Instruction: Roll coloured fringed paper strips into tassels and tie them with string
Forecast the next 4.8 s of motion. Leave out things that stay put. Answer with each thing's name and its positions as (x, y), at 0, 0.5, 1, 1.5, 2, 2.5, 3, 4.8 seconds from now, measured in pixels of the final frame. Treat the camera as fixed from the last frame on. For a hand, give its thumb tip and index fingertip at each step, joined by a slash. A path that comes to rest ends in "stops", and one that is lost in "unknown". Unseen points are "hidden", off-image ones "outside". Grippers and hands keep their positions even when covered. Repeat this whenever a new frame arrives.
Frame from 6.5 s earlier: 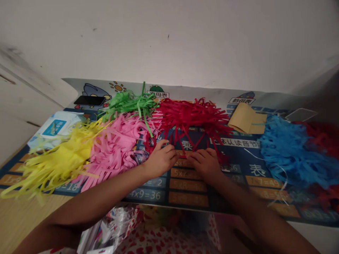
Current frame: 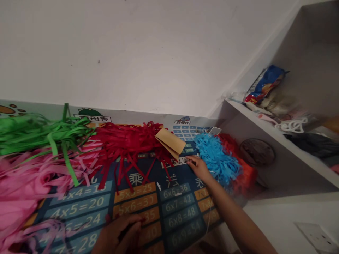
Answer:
red fringed paper strip: (141, 227) (128, 247) (133, 232) (133, 237) (112, 229) (105, 232) (128, 249) (128, 253)
left hand: (138, 221)/(144, 219) (136, 218)/(141, 217) (127, 232)/(132, 231) (129, 237)/(136, 236) (132, 244)/(137, 242) (132, 248)/(137, 250) (132, 252)/(133, 248) outside
right hand: (187, 161)/(184, 157) (180, 168)/(180, 168) (140, 231)/(136, 229) (139, 235)/(140, 230) (141, 236)/(140, 239) (140, 243)/(139, 238) (143, 240)/(141, 249) (203, 172)/(203, 172)

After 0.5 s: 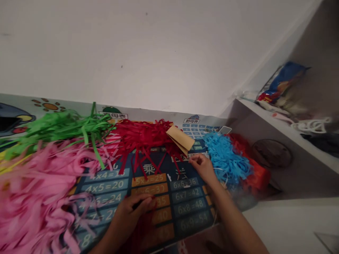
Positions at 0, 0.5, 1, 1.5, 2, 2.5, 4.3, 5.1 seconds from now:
red fringed paper strip: (145, 219) (149, 207) (149, 212) (133, 203) (127, 204) (146, 218) (145, 222) (139, 250)
white string: (216, 213) (216, 213) (216, 213) (216, 213) (216, 213) (216, 213) (221, 199) (197, 193)
left hand: (151, 198)/(155, 199) (145, 206)/(148, 206) (146, 210)/(152, 211) (149, 216)/(153, 215) (149, 219)/(153, 221) (150, 220)/(150, 218) (159, 245)/(164, 246) (148, 217)/(146, 214)
right hand: (189, 161)/(190, 161) (155, 208)/(152, 206) (154, 211)/(154, 207) (156, 211)/(155, 213) (155, 217)/(154, 213) (158, 214)/(156, 221) (212, 168)/(211, 168) (188, 191)/(189, 196)

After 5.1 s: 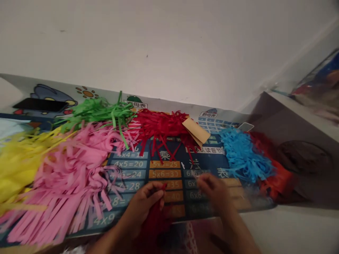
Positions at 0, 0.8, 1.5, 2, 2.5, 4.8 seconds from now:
red fringed paper strip: (155, 215) (151, 206) hidden hidden hidden hidden
pink fringed paper strip: hidden hidden hidden (77, 159) (90, 154) (171, 178)
white string: (208, 182) (199, 203) hidden hidden hidden (232, 188)
left hand: (164, 192)/(161, 190) (158, 202)/(158, 201) (148, 230)/(141, 232) (97, 162)/(90, 167) (101, 158)/(99, 160) (165, 193)/(169, 182)
right hand: (200, 178)/(200, 182) (162, 194)/(162, 200) unknown

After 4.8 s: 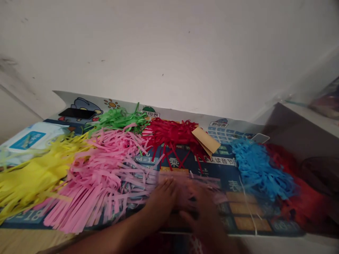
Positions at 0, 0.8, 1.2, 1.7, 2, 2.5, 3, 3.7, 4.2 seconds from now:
pink fringed paper strip: (181, 185) (172, 181) (171, 182) (171, 180) (175, 179) (170, 178) (170, 176) stops
left hand: (175, 200)/(179, 189) (162, 175)/(160, 181) (160, 176)/(156, 181) (161, 175)/(163, 174) (164, 186)/(164, 185) (160, 180)/(166, 180) (160, 170)/(154, 177) (164, 177)/(165, 176) (162, 172)/(163, 175)

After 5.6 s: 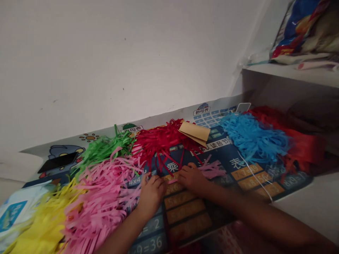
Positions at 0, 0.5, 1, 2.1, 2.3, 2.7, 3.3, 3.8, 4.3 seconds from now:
pink fringed paper strip: (172, 181) (175, 179) (173, 190) (168, 201) (166, 204) (175, 223) (172, 228) (173, 227) (171, 233)
left hand: (165, 183)/(168, 184) (165, 184)/(172, 183) (166, 198)/(178, 195) unknown
right hand: (178, 180)/(179, 180) (180, 179)/(182, 180) (175, 195)/(177, 200) (212, 152)/(210, 150) (214, 147)/(215, 149) (185, 193)/(182, 192) (180, 202)/(176, 201) (183, 205)/(181, 199) (184, 207)/(184, 210)

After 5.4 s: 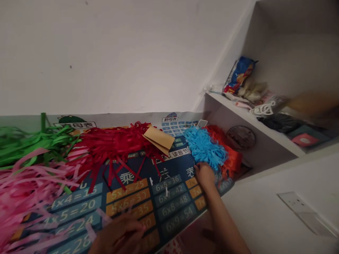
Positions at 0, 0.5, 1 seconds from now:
white string: (204, 185) (148, 227) outside
right hand: (196, 165)/(195, 166) (157, 222)/(158, 228) (125, 245)/(131, 251)

